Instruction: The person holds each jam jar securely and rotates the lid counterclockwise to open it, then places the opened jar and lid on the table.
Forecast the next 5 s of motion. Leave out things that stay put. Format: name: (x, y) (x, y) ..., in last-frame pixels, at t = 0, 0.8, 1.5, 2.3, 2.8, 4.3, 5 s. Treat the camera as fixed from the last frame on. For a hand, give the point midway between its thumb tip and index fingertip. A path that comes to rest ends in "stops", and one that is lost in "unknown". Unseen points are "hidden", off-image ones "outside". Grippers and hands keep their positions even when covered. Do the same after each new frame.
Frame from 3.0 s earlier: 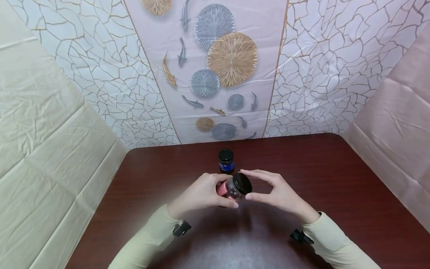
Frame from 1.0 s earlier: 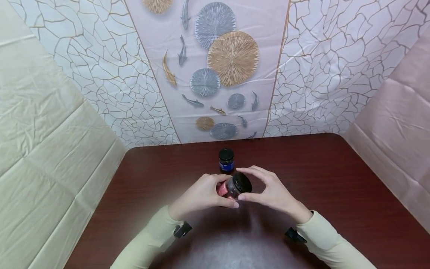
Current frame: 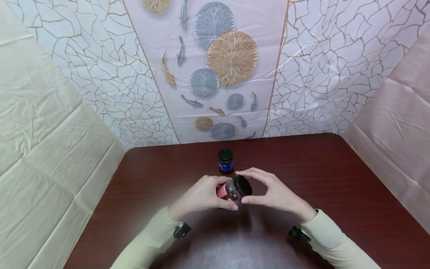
glass jam jar with red label: (228, 191) (229, 194) (227, 195) (223, 187) (205, 172) (152, 154) (147, 156)
black jar lid with white inside: (243, 186) (244, 191) (242, 192) (246, 187) (247, 188) (257, 177) (259, 177)
left hand: (240, 198) (240, 201) (239, 202) (233, 193) (216, 173) (165, 153) (159, 156)
right hand: (243, 185) (244, 191) (242, 192) (247, 187) (248, 186) (258, 177) (261, 176)

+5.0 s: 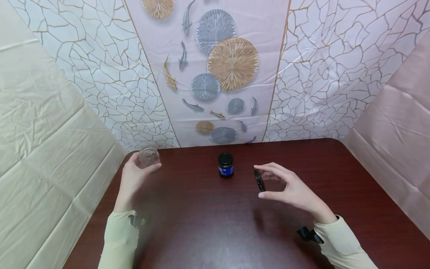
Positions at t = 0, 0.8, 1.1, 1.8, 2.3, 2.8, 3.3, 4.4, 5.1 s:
glass jam jar with red label: (148, 159) (150, 163) (151, 167) (153, 173) (154, 176) (151, 179) stops
black jar lid with white inside: (259, 181) (260, 180) (260, 182) (259, 183) (259, 183) (259, 182) (260, 181) (278, 166) (294, 167)
left hand: (159, 159) (161, 166) (162, 169) (163, 176) (163, 178) (162, 179) stops
right hand: (261, 180) (261, 181) (260, 182) (260, 182) (260, 182) (260, 182) (261, 181) (280, 166) (294, 166)

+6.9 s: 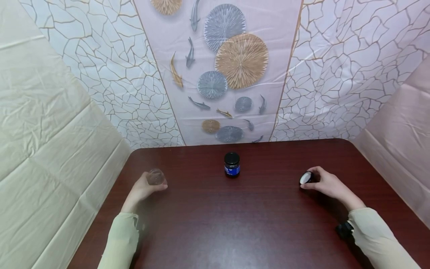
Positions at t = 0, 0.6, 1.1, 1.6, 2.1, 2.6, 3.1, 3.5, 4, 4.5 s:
black jar lid with white inside: (306, 178) (312, 179) (316, 181) (320, 182) stops
right hand: (307, 178) (314, 180) (319, 182) (323, 182) stops

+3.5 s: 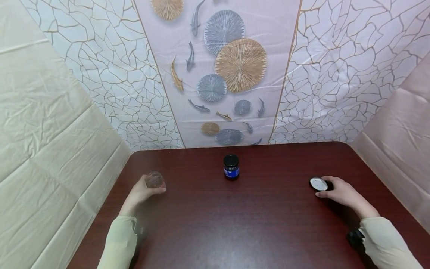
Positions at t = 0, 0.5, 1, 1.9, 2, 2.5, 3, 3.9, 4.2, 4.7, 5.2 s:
left hand: (164, 184) (164, 184) (165, 184) (163, 184) (164, 184) (163, 184) (166, 182) (166, 161) (177, 156) (193, 152) (202, 155)
right hand: (323, 185) (323, 186) (323, 185) (324, 186) (324, 187) (324, 188) (325, 186) (326, 165) (312, 161) (292, 157) (276, 159)

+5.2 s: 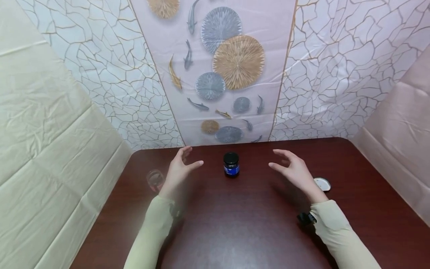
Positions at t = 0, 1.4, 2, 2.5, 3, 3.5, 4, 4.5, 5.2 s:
left hand: (201, 153) (218, 159) (221, 161) (225, 163) (231, 164) (235, 167) (238, 165) (241, 165) (241, 167)
right hand: (275, 156) (268, 161) (269, 160) (269, 161) (269, 161) (269, 162) (268, 162) (269, 163) (267, 166)

